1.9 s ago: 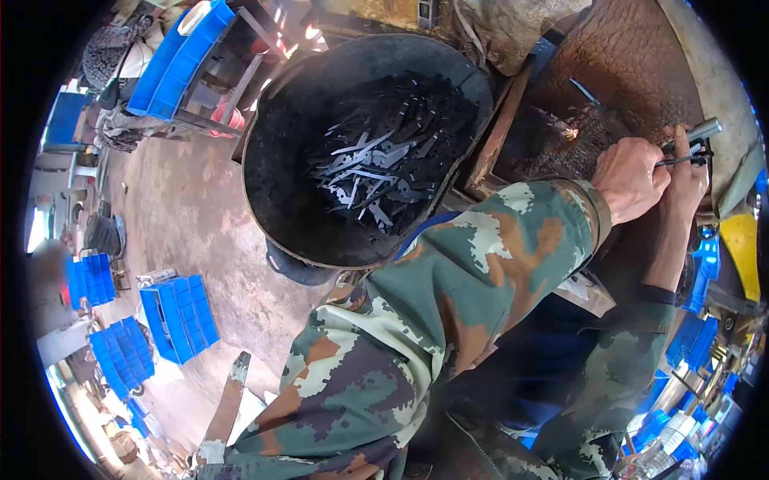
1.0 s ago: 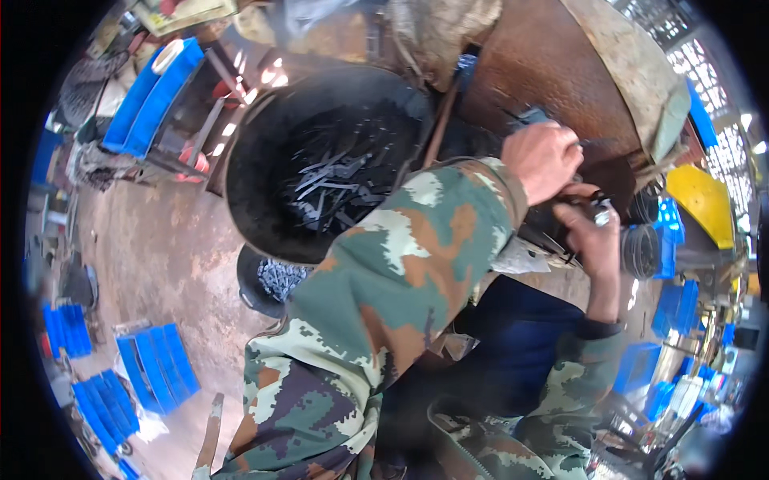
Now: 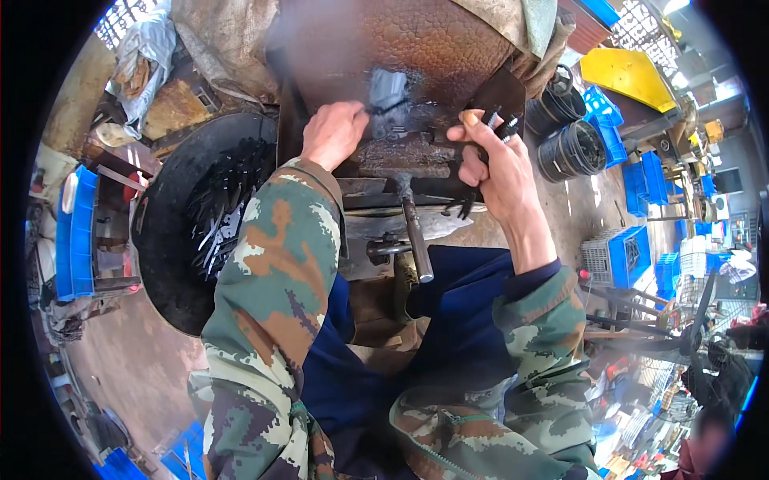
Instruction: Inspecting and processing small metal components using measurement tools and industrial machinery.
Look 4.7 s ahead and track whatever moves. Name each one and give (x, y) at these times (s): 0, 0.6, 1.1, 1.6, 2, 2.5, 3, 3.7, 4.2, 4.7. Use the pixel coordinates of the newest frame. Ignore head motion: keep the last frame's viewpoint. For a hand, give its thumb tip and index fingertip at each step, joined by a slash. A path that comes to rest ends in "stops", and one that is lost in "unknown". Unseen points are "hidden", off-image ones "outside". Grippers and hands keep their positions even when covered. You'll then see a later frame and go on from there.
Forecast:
hinged grinding fixture with steel lever handle: (408, 206) (408, 206) (408, 206) (408, 206) (408, 206) (408, 206) (409, 201) (425, 92) (427, 62) (423, 65)
bundle of dark metal blades: (485, 162) (454, 134) (469, 144) (474, 152) (474, 148) (498, 151) (424, 231) (466, 79) (458, 43) (450, 65)
flat steel shear blade: hidden (421, 116) (440, 121) (466, 123) hidden hidden hidden hidden hidden hidden
flat steel shear blade: (377, 112) (397, 90) (375, 127) (379, 123) (384, 129) (382, 127) (371, 123) (352, 89) (339, 66) (345, 67)
left hand: (361, 118)/(360, 118) (397, 104)/(403, 117) (359, 137)/(362, 133) (360, 132)/(369, 124) (363, 134)/(373, 126) (355, 118)/(353, 114) (340, 113)/(334, 118) (375, 78)/(376, 79) (378, 76)/(375, 78) (218, 174)/(217, 172)
right hand: (474, 118)/(467, 120) (433, 99)/(429, 102) (461, 98)/(453, 112) (499, 100)/(481, 109) (490, 104)/(482, 112) (483, 123)/(480, 125) (431, 239)/(403, 217) (428, 71)/(438, 76) (428, 32)/(427, 38) (422, 31)/(423, 39)

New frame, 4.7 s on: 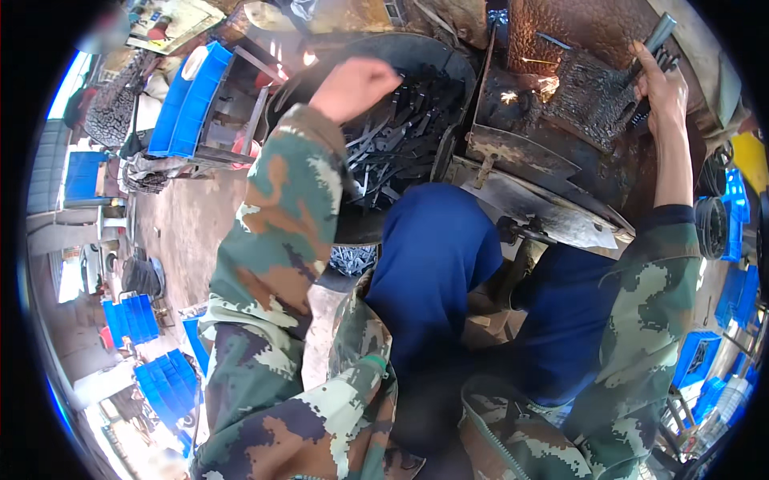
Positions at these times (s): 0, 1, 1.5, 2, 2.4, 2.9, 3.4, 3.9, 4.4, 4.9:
flat steel shear blade: hidden hidden hidden hidden (359, 147) (340, 118) (579, 55) (636, 80) (640, 89) (623, 60)
flat steel shear blade: hidden hidden hidden hidden hidden (336, 121) (556, 50) (632, 80) (636, 88) (620, 58)
left hand: (395, 85)/(392, 82) (332, 147)/(338, 143) (366, 170)/(367, 156) (343, 157)/(343, 153) (363, 154)/(356, 144) (346, 129)/(344, 128) (547, 68)/(547, 85) (625, 88)/(624, 101) (633, 98)/(627, 109) (621, 67)/(615, 89)

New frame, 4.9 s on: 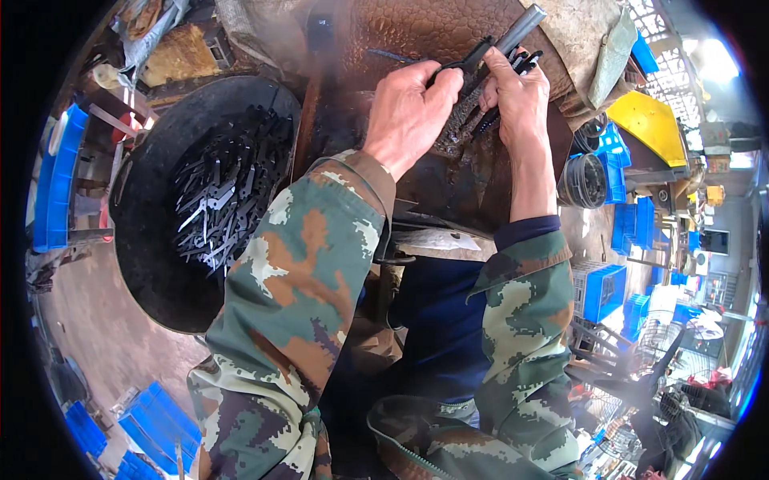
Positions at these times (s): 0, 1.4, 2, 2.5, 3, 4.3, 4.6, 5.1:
hinged grinding fixture with steel lever handle: (478, 79) (466, 78) (473, 83) (450, 219) (433, 241) stops
bundle of dark metal blades: (505, 94) (485, 87) (486, 98) (452, 225) (481, 217) (487, 171) (495, 179) (496, 182)
flat steel shear blade: (389, 55) hidden hidden hidden hidden (464, 142) (494, 147) hidden
flat steel shear blade: (464, 65) (387, 24) (380, 40) (403, 71) (397, 115) (410, 99) (404, 125) (408, 124)
flat steel shear blade: (460, 64) (383, 26) (375, 41) (398, 71) (392, 115) (403, 91) (401, 115) (402, 114)
left hand: (460, 74)/(453, 100) (385, 51)/(391, 60) (384, 56)/(372, 55) (409, 88)/(390, 96) (383, 131)/(379, 124) (389, 110)/(393, 118) (382, 131)/(379, 132) (380, 125)/(387, 118)
right hand: (486, 51)/(484, 60) (468, 42)/(471, 53) (469, 55)/(472, 62) (435, 236)/(437, 209) (454, 234)/(455, 222) (494, 126)/(479, 130) (528, 132)/(513, 134) (534, 135)/(521, 141)

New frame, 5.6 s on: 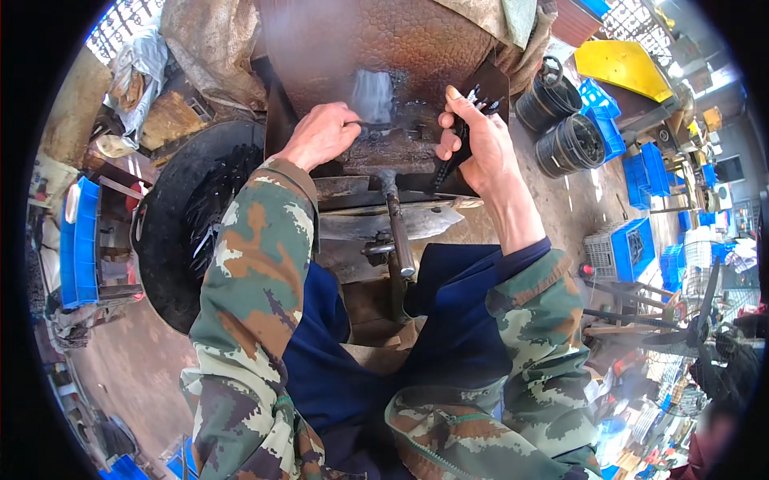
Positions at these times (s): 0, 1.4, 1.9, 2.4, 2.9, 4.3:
hinged grinding fixture with steel lever handle: (393, 204) (410, 120) (387, 58) (384, 54) (370, 48) (370, 48)
bundle of dark metal blades: (459, 139) (441, 129) (424, 70) (417, 67) (403, 96) (426, 132)
flat steel shear blade: (375, 125) hidden hidden hidden hidden (301, 71)
flat steel shear blade: (358, 122) (324, 67) (328, 61) (330, 63) (348, 68) (412, 89)
left hand: (349, 127)/(353, 122) (317, 80)/(318, 79) (323, 76)/(328, 77) (331, 79)/(341, 82) (357, 80)/(374, 80) (436, 104)/(436, 95)
right hand: (453, 93)/(454, 107) (397, 111)/(406, 99) (394, 35)/(401, 42) (395, 27)/(398, 34) (415, 44)/(409, 52) (399, 151)/(395, 134)

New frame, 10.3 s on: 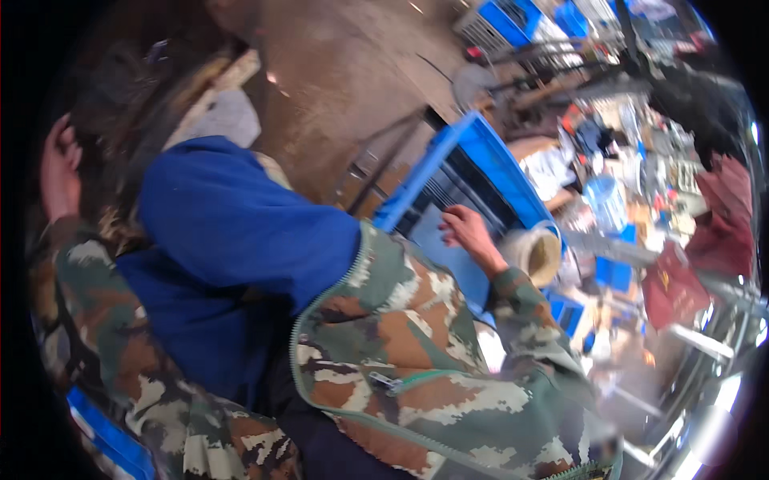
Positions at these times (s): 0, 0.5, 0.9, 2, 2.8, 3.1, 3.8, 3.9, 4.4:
hinged grinding fixture with steel lever handle: hidden hidden (92, 66) (100, 67) (96, 67) (113, 80) (161, 148) stops
flat steel shear blade: hidden hidden hidden hidden hidden hidden (120, 117) (120, 119) (98, 89)
left hand: (70, 132)/(75, 115) (66, 131)/(72, 124) (70, 110)/(79, 103) (73, 114)/(82, 106) unknown
right hand: (449, 215)/(446, 214) (229, 31)/(231, 29) unknown

